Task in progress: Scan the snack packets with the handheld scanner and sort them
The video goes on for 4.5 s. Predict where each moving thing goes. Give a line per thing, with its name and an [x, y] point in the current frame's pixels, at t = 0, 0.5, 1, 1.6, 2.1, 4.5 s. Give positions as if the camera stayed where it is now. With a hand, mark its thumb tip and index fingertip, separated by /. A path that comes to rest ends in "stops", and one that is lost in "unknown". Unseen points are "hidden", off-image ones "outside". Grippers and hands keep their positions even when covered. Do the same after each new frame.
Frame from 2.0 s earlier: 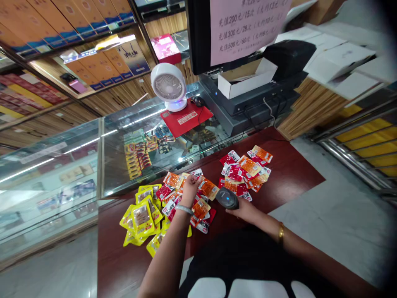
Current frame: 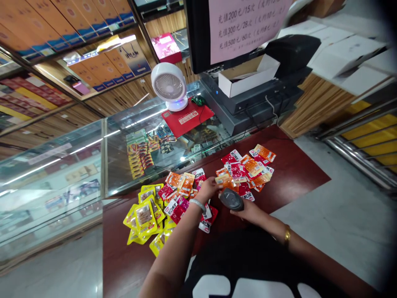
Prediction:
gray handheld barcode scanner: [231, 199] [229, 200] [229, 200] [226, 197] [231, 196] [216, 210]
orange snack packet: [224, 181] [241, 177] [241, 177] [241, 177] [241, 177] hidden
magenta snack packet: [203, 188] [203, 188] [203, 192] [211, 186] [231, 178] [231, 174]
left hand: [219, 188]/[218, 183] [200, 186]/[200, 185] [205, 189]/[204, 187] [209, 181]/[210, 181] [218, 173]/[219, 172] [176, 223]/[177, 220]
right hand: [230, 213]/[227, 201] [229, 213]/[226, 201] [228, 213]/[226, 201] [224, 211]/[221, 198] [228, 208]/[227, 197] [214, 226]/[211, 211]

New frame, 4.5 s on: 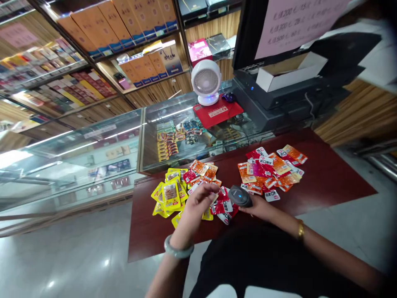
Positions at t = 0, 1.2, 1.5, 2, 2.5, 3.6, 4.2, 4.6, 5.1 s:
gray handheld barcode scanner: [240, 196] [251, 189] [257, 189] [249, 192] [245, 192] [248, 193] [252, 194] stops
red and white snack packet: hidden hidden [248, 162] [269, 156] stops
magenta snack packet: hidden [206, 187] [206, 187] [208, 188] [216, 182] [263, 165] stops
red and white snack packet: hidden hidden hidden hidden hidden [230, 180] [254, 165] [300, 175] [300, 175]
red and white snack packet: hidden hidden hidden hidden hidden hidden hidden [225, 194] [224, 184]
right hand: [238, 209]/[234, 197] [251, 202]/[245, 191] [257, 200]/[253, 191] [249, 202]/[243, 192] [245, 204]/[239, 191] [248, 205]/[243, 193] [253, 207]/[247, 194] stops

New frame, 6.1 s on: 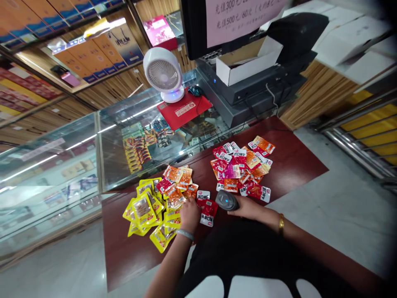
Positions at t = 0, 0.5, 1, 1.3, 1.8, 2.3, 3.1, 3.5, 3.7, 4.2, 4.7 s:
gray handheld barcode scanner: [227, 201] [227, 199] [227, 196] [226, 199] [228, 198] [227, 198] [222, 200] [223, 200] [222, 201] [223, 202] [221, 195]
red and white snack packet: [203, 199] [198, 188] [212, 175] [219, 167] hidden hidden hidden hidden hidden hidden hidden
red and white snack packet: [208, 214] [208, 214] [208, 214] [208, 214] [210, 205] [210, 196] [239, 164] stops
orange snack packet: hidden hidden hidden [191, 191] [191, 191] [191, 191] [191, 192] [203, 195] [205, 197] [203, 187] [226, 171]
left hand: [201, 207]/[193, 201] [199, 191]/[196, 191] unknown
right hand: [229, 215]/[223, 201] [228, 213]/[222, 199] [227, 210]/[223, 198] [227, 211]/[223, 198] [228, 211]/[224, 199] [228, 211]/[224, 199] [223, 213]/[219, 200] [224, 213]/[219, 199] [224, 214]/[218, 199] [225, 215]/[219, 201] [222, 209]/[218, 198]

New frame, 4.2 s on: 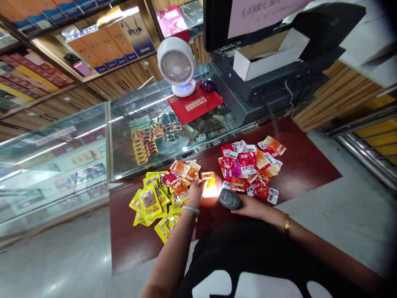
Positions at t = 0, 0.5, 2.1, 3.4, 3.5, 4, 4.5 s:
orange snack packet: [209, 184] [234, 169] hidden hidden hidden hidden hidden
orange snack packet: [180, 169] [180, 169] [221, 171] [241, 169] [241, 169] hidden hidden
orange snack packet: hidden hidden [186, 172] [204, 173] [212, 170] [240, 168] [240, 168]
orange snack packet: [193, 171] [193, 171] [193, 171] [193, 171] [193, 171] [199, 168] [209, 172]
left hand: [206, 182]/[204, 187] [217, 172]/[217, 172] [219, 175]/[216, 173] [206, 174]/[205, 176] [213, 172]/[213, 173] [195, 176]/[189, 172] [203, 176]/[202, 176]
right hand: [231, 213]/[225, 199] [228, 207]/[224, 195] [228, 209]/[224, 196] [227, 206]/[223, 193] stops

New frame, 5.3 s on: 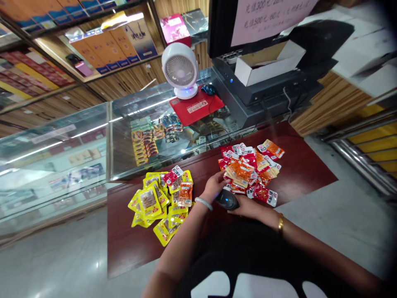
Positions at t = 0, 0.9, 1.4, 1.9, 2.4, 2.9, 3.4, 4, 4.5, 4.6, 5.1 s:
gray handheld barcode scanner: [228, 200] [224, 201] [226, 202] [221, 197] [222, 196] [222, 195] [228, 196] [221, 201] [221, 200] [218, 196] [217, 189]
orange snack packet: [185, 195] [204, 187] [231, 175] [239, 180] stops
red and white snack packet: [173, 175] [173, 175] [173, 175] [175, 174] [172, 172] [207, 176] [229, 155] stops
yellow snack packet: [184, 179] [184, 179] [184, 179] [184, 179] [184, 179] [184, 179] [184, 179] [182, 183] [187, 180] [194, 177] [200, 172]
left hand: [228, 181]/[226, 174] [199, 185]/[198, 188] [225, 172]/[222, 173] [179, 177]/[175, 172] [175, 177]/[170, 173] [205, 175]/[203, 177] [232, 166]/[229, 164] [182, 184]/[178, 176] [188, 176]/[186, 180] [192, 175]/[190, 180] [197, 172]/[198, 175]
right hand: [229, 213]/[224, 201] [225, 214]/[219, 198] [228, 215]/[224, 206] [223, 211]/[219, 199] [223, 208]/[220, 198] [223, 208]/[220, 196] [228, 209]/[225, 197] [221, 215]/[218, 201] [219, 213]/[218, 201] [218, 209]/[216, 198] [216, 200]/[215, 191]

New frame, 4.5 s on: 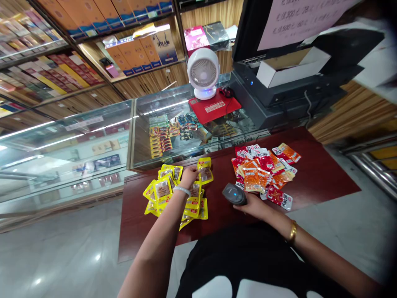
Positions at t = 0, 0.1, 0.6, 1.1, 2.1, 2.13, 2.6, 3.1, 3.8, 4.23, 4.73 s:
gray handheld barcode scanner: [234, 195] [232, 191] [232, 183] [228, 189] [231, 186] [231, 186] [229, 191] [233, 187] [227, 194] [228, 198] [229, 192]
yellow snack packet: [204, 171] [211, 168] [216, 165] [215, 160] stops
yellow snack packet: [194, 193] [194, 193] [194, 193] [194, 189] [229, 164] stops
yellow snack packet: hidden hidden hidden hidden [204, 193] [203, 192] [206, 193] [216, 178] [230, 175] stops
yellow snack packet: [202, 209] [202, 209] [202, 209] [202, 209] [202, 209] [202, 209] [202, 209] [202, 209] [201, 199] [206, 184] [219, 173]
left hand: [202, 170]/[199, 174] [206, 168]/[204, 174] [210, 166]/[211, 169] [192, 196]/[185, 193] [209, 184]/[205, 177] [207, 185]/[203, 178] [202, 189]/[200, 190] [212, 177]/[213, 180] [198, 201]/[195, 198] [202, 181]/[202, 182] [211, 178]/[211, 175]
right hand: [233, 206]/[231, 196] [231, 202]/[230, 193] [230, 193]/[229, 186] [228, 200]/[226, 191] [229, 196]/[228, 187] [229, 197]/[227, 188] [229, 202]/[227, 192] [230, 198]/[228, 188] [227, 206]/[224, 195] [228, 211]/[223, 198] [228, 204]/[224, 193]

